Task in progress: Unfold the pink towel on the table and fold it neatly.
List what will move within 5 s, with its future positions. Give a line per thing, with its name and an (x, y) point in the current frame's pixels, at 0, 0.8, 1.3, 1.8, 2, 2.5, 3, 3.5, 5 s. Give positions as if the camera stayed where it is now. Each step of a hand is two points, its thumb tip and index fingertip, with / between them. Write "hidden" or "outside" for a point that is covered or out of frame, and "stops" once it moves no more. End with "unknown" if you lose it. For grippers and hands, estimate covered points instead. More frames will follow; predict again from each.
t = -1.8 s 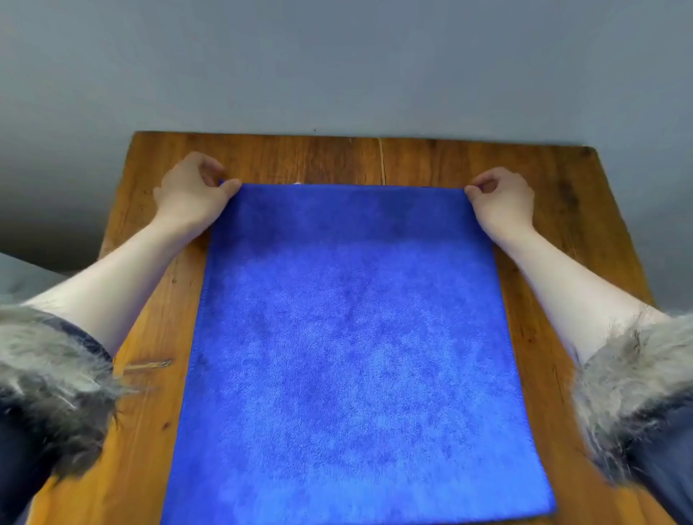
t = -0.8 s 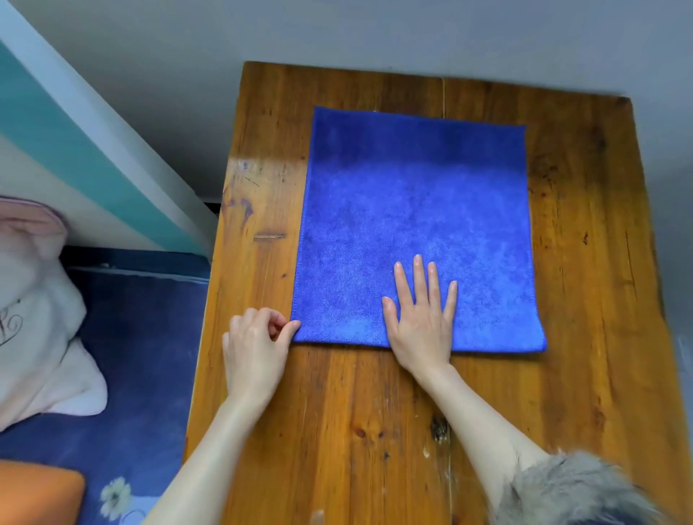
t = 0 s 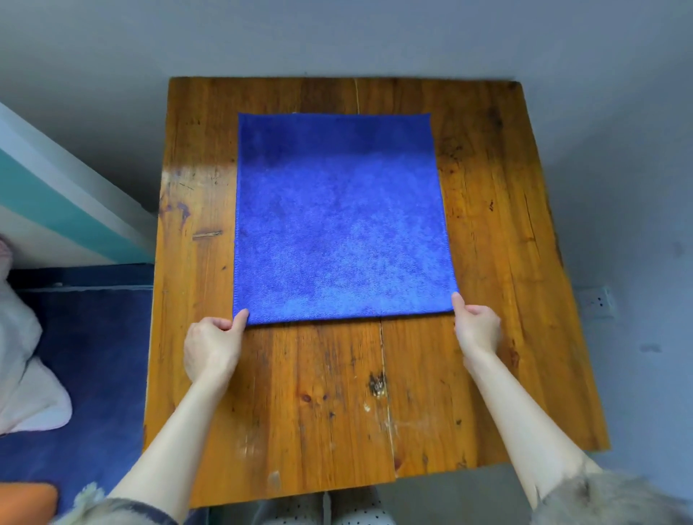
blue microfiber towel: (341, 214) (358, 287) (368, 325) (363, 332) (359, 321) (355, 284) (352, 284) (353, 277) (359, 279)
left hand: (242, 308)/(233, 327) (238, 393)/(227, 397) (222, 427)/(226, 424) (217, 389)/(221, 394) (215, 329)/(219, 329) (231, 238)/(233, 235) (244, 232)/(242, 232) (252, 215)/(250, 212) (256, 279)/(247, 286)
right hand: (454, 294)/(451, 311) (488, 377)/(494, 365) (513, 404)/(507, 392) (507, 369)/(508, 365) (495, 305)/(492, 300) (459, 229)/(457, 227) (449, 228)/(447, 232) (464, 231)/(461, 231) (325, 298)/(335, 267)

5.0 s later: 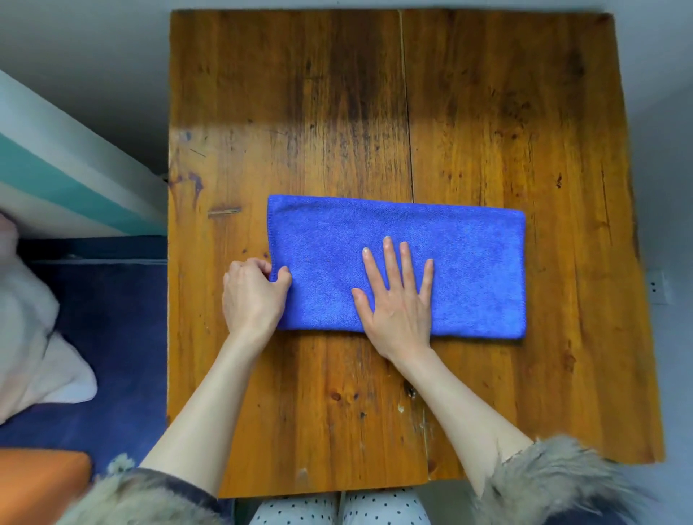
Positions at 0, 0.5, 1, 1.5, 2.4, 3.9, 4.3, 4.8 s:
blue microfiber towel: (396, 267) (400, 276) (513, 269) (498, 275) (511, 273) (484, 282) (480, 353) outside
left hand: (280, 264)/(270, 272) (290, 279)/(290, 255) (516, 266)/(499, 220) (517, 286)/(503, 247) (471, 270)/(467, 233) (421, 281)/(409, 262) (399, 350)/(389, 323) outside
right hand: (357, 288)/(369, 252) (366, 289)/(369, 251) (533, 297)/(515, 286) (532, 296)/(508, 292) (516, 262)/(512, 235) (506, 270)/(498, 271) (496, 308)/(490, 299) (277, 471)/(261, 464)

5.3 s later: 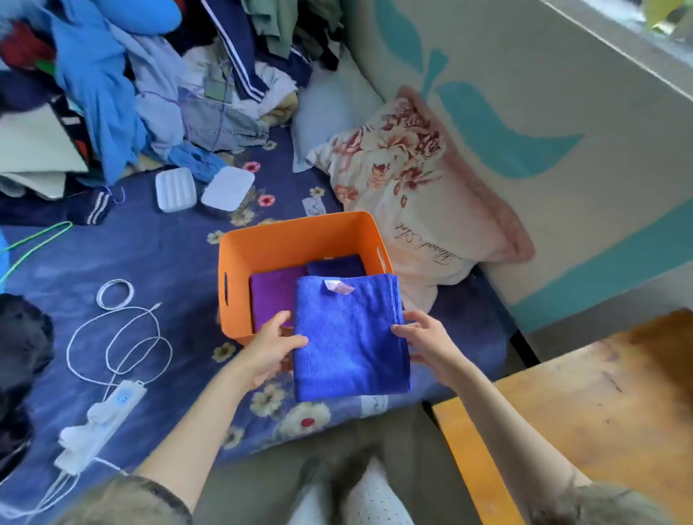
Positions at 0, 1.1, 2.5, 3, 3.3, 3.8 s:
blue microfiber towel: (351, 337) (283, 277) (280, 271) (280, 271) (280, 271) hidden
left hand: (308, 341)/(304, 316) (258, 295)/(251, 286) (283, 280)/(269, 263) (344, 209)/(349, 193) (442, 240)/(456, 222) outside
right hand: (393, 329)/(388, 320) (309, 287)/(308, 283) (311, 266)/(318, 249) (409, 213)/(429, 198) (520, 302)/(562, 290) unknown

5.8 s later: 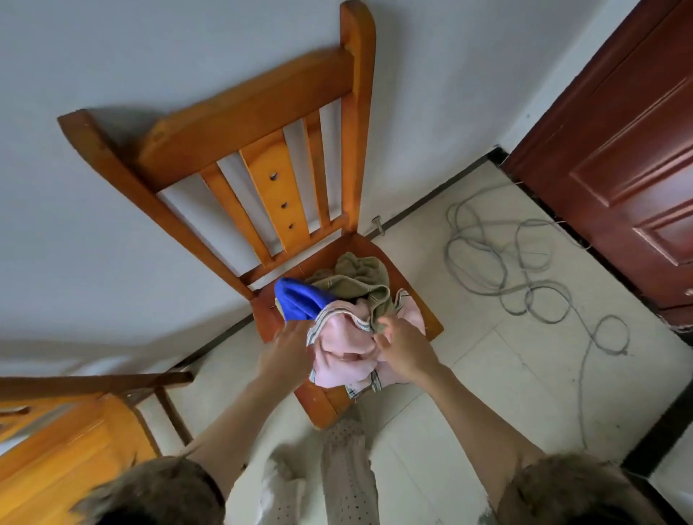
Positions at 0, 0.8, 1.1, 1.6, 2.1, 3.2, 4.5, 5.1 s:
pink towel with striped edges: (352, 346) (350, 337) (344, 346) (305, 405) outside hidden hidden hidden
left hand: (314, 338)/(318, 320) (325, 314)/(327, 314) (321, 297)/(321, 301) (239, 260)/(240, 276) unknown
right hand: (380, 333)/(377, 318) (351, 306)/(353, 307) (352, 286)/(354, 290) (343, 264)/(397, 310) outside unknown

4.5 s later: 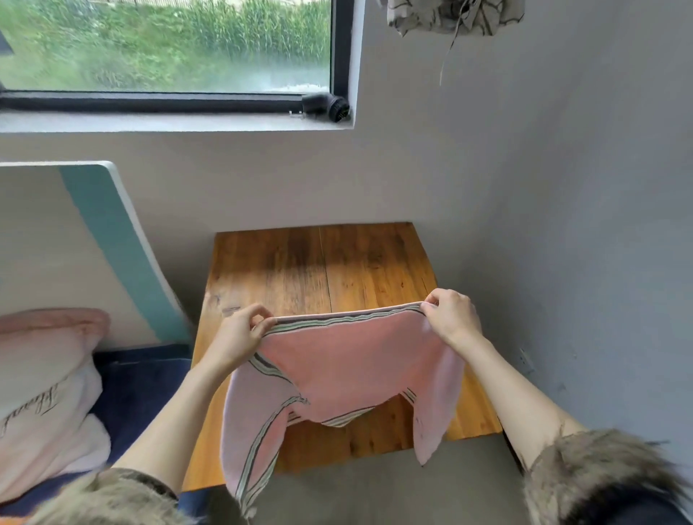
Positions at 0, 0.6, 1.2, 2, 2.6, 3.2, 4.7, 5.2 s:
pink towel with striped edges: (341, 368) (343, 316) (330, 324) (311, 327) (305, 326) (304, 326) (327, 327) (340, 320)
left hand: (275, 316)/(272, 320) (287, 267)/(288, 267) (293, 351)/(287, 343) (252, 334)/(245, 315) (254, 313)/(245, 292) (245, 353)/(238, 330) (388, 355)/(383, 328) (439, 372)/(432, 352)
right hand: (426, 299)/(427, 306) (389, 255)/(389, 251) (321, 336)/(324, 316) (271, 357)/(286, 321) (265, 357)/(285, 319) (264, 349)/(282, 319) (450, 309)/(453, 315) (452, 330)/(458, 333)

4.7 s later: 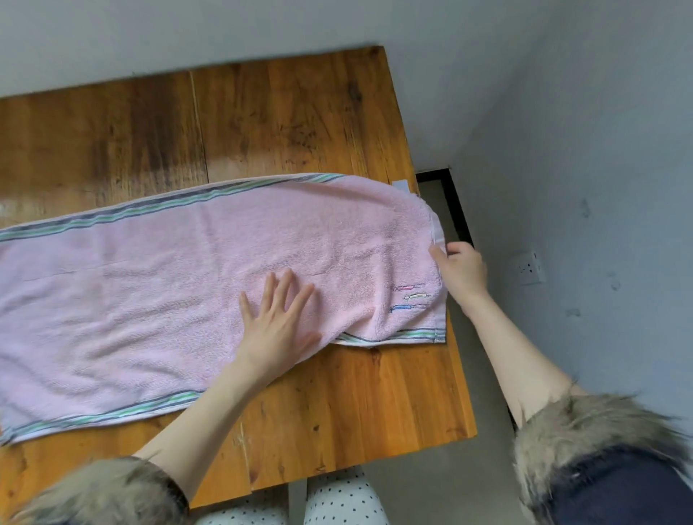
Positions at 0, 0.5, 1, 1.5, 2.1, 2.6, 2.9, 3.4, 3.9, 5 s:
pink towel with striped edges: (211, 292) (222, 290) (216, 293) (195, 291) (135, 299) outside (59, 337) (124, 310) (201, 337) (199, 337)
left hand: (316, 333)/(310, 286) (394, 365)/(387, 330) (378, 306)/(378, 305) (291, 309)/(292, 315) (167, 319)/(161, 333) outside outside (1, 370)/outside (94, 288)/(95, 279) (56, 281)/(67, 285)
right hand: (432, 245)/(437, 251) (429, 287)/(437, 293) (422, 245)/(417, 274) (389, 193)/(389, 203) (268, 166)/(271, 159) outside outside (127, 267)/(125, 222) (257, 290)/(276, 287) (221, 195)/(232, 208)

